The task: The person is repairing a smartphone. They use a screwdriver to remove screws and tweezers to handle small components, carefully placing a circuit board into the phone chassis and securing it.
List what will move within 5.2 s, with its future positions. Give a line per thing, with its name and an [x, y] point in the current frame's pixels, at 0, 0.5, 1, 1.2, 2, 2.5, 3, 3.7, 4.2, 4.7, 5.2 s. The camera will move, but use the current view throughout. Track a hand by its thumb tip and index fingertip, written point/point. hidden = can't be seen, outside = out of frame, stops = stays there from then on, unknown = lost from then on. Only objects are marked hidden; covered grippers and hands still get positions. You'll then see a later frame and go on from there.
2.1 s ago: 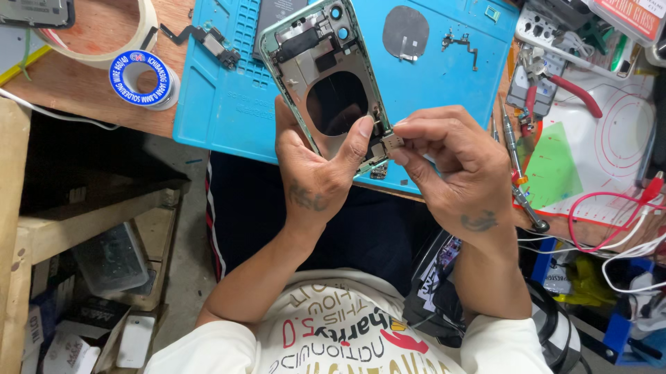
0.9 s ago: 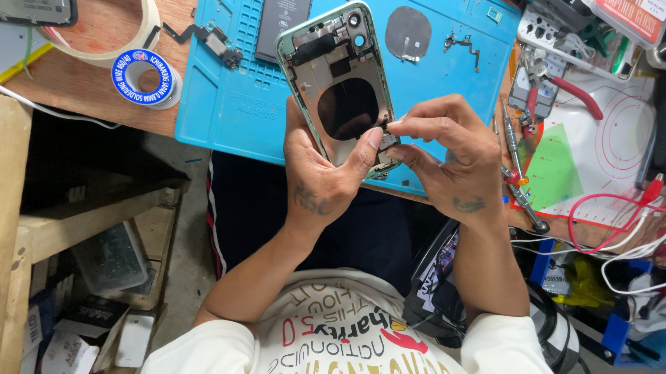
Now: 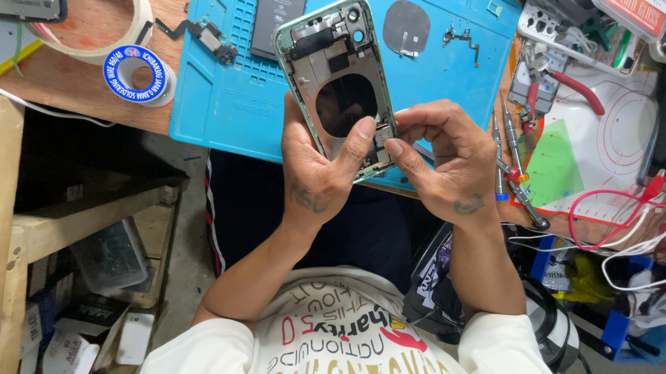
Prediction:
green smartphone chassis: [337, 88] [340, 88] [349, 91] [349, 91] [349, 91] [351, 91] [353, 92] [377, 88] [376, 89] [369, 87] [353, 80]
small metal SIM reader module: [384, 134] [384, 136] [387, 138] [388, 138] [388, 138] [389, 138] [391, 140] [393, 139] [395, 141] [399, 143] [393, 135]
left hand: [369, 128]/[338, 95] [358, 139]/[333, 90] [360, 138]/[343, 101] [360, 139]/[344, 101] [363, 137]/[344, 96] [377, 140]/[350, 92] [376, 142]/[350, 99] [389, 149]/[370, 91] [390, 149]/[369, 96] [391, 144]/[371, 92] [386, 137]/[358, 90]
right hand: [390, 146]/[403, 118] [387, 146]/[392, 126] [391, 147]/[390, 123] [389, 145]/[391, 126] [409, 130]/[412, 116] [399, 143]/[407, 119] [407, 145]/[415, 115] [402, 144]/[410, 114] [404, 145]/[412, 117] [428, 149]/[437, 122] [500, 158]/[516, 143]

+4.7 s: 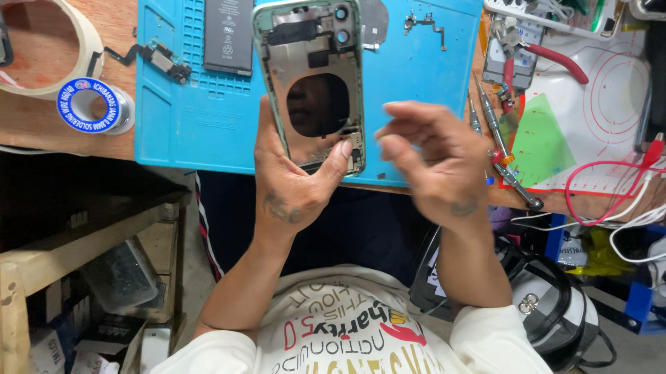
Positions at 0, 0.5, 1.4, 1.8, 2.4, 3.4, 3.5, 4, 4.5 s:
green smartphone chassis: [313, 87] [294, 83] [296, 82] [300, 85] [300, 80] [304, 86] stops
silver screwdriver with red cap: [492, 154] [469, 135] [514, 107] [558, 70] [577, 32] [554, 36] stops
left hand: [346, 142]/[317, 92] [340, 135]/[302, 92] [339, 133]/[301, 85] [344, 136]/[309, 95] [344, 132]/[306, 86] [345, 135]/[307, 85] [345, 136]/[307, 86] [346, 135]/[310, 93] [343, 139]/[310, 95]
right hand: [390, 141]/[394, 112] [472, 140]/[484, 122] [502, 106]/[521, 105] [544, 85]/[560, 68] [562, 29]/[562, 27] [534, 63]/[632, 18] [534, 63]/[632, 20] [536, 59]/[640, 15] [539, 57]/[644, 15]

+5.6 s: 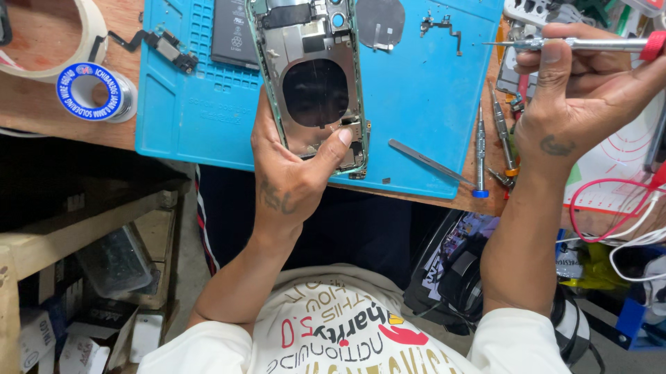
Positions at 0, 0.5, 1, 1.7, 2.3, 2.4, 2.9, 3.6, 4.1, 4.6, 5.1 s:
silver screwdriver with red cap: [575, 45] [582, 47] [562, 41] [564, 36] [505, 123] [476, 121] [450, 120] [453, 120] [454, 119] [454, 121] [454, 129]
left hand: [348, 132]/[317, 88] [352, 132]/[318, 84] [357, 132]/[322, 86] [352, 131]/[319, 84] [346, 131]/[312, 80] [348, 129]/[314, 83] [347, 130]/[305, 74] [350, 133]/[314, 78] [350, 131]/[317, 88] [348, 131]/[309, 75] [349, 131]/[310, 75]
right hand: [552, 68]/outside [556, 64]/outside [539, 62]/[642, 16] [543, 62]/[652, 11] [499, 128]/[619, 77] [467, 126]/[582, 65] [438, 122]/[535, 57] [442, 122]/[537, 58] [443, 123]/[542, 58] [444, 127]/[540, 64] [441, 132]/[547, 80]

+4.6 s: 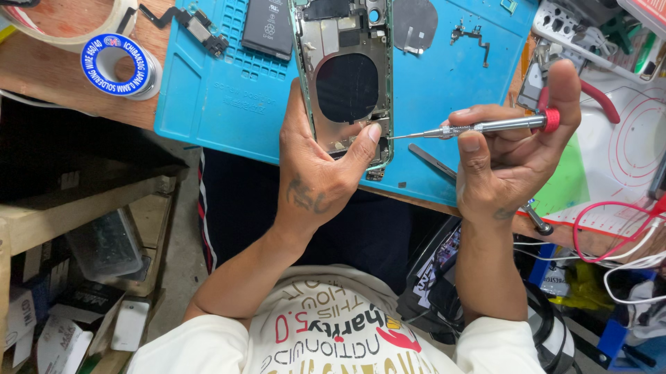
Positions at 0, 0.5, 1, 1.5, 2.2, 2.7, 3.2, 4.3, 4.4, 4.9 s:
silver screwdriver with red cap: [476, 128] [476, 136] [469, 159] [461, 167] [432, 177] stops
left hand: [374, 127]/[341, 66] [375, 127]/[342, 66] [376, 126]/[345, 76] [376, 126]/[349, 82] [373, 124]/[344, 86] [371, 124]/[345, 89] [371, 124]/[346, 89] [371, 125]/[348, 89] [371, 124]/[348, 90] [369, 125]/[346, 83]
right hand: [467, 133]/[566, 80] [464, 137]/[575, 96] [448, 158]/[564, 137] [441, 163]/[559, 148] [412, 174]/[459, 164] [416, 168]/[439, 146] [428, 159]/[440, 147] [420, 168]/[437, 145] [420, 159]/[433, 140] [405, 178]/[448, 166]

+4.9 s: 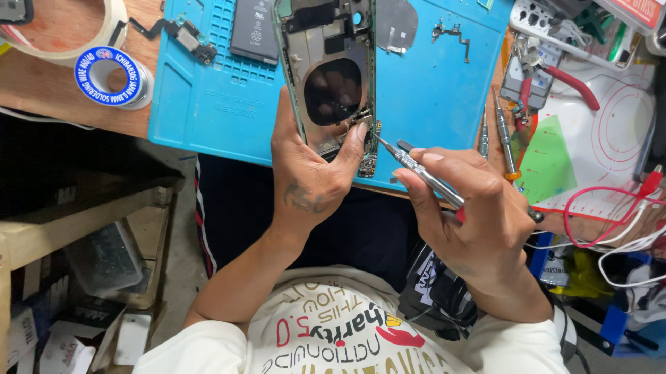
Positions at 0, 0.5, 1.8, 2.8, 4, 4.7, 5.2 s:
silver screwdriver with red cap: [420, 172] [576, 64] [552, 62] [457, 147] stops
right hand: [399, 174]/[439, 159] [560, 73]/[598, 55] [541, 65]/[570, 57] [448, 151]/[499, 158] [446, 148]/[495, 161] [447, 153]/[494, 165] [447, 153]/[487, 168]

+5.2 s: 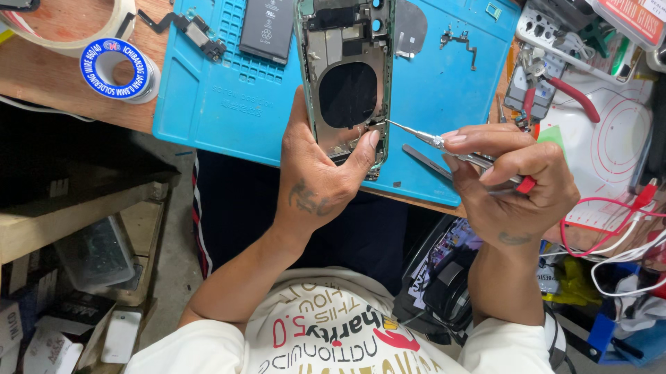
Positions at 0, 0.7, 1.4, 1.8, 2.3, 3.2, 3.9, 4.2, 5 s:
silver screwdriver with red cap: [460, 152] [455, 153] [448, 162] [449, 162] [454, 162] [466, 150] [465, 150] [465, 150] [451, 162]
left hand: [375, 132]/[352, 89] [376, 133]/[353, 93] [378, 135]/[353, 99] stops
right hand: [452, 154]/[494, 169] [452, 158]/[488, 170] [439, 164]/[474, 172] [439, 164]/[474, 172] [438, 162]/[482, 171] [454, 151]/[505, 149] [456, 150]/[505, 150] [456, 148]/[503, 152] [433, 161]/[477, 167]

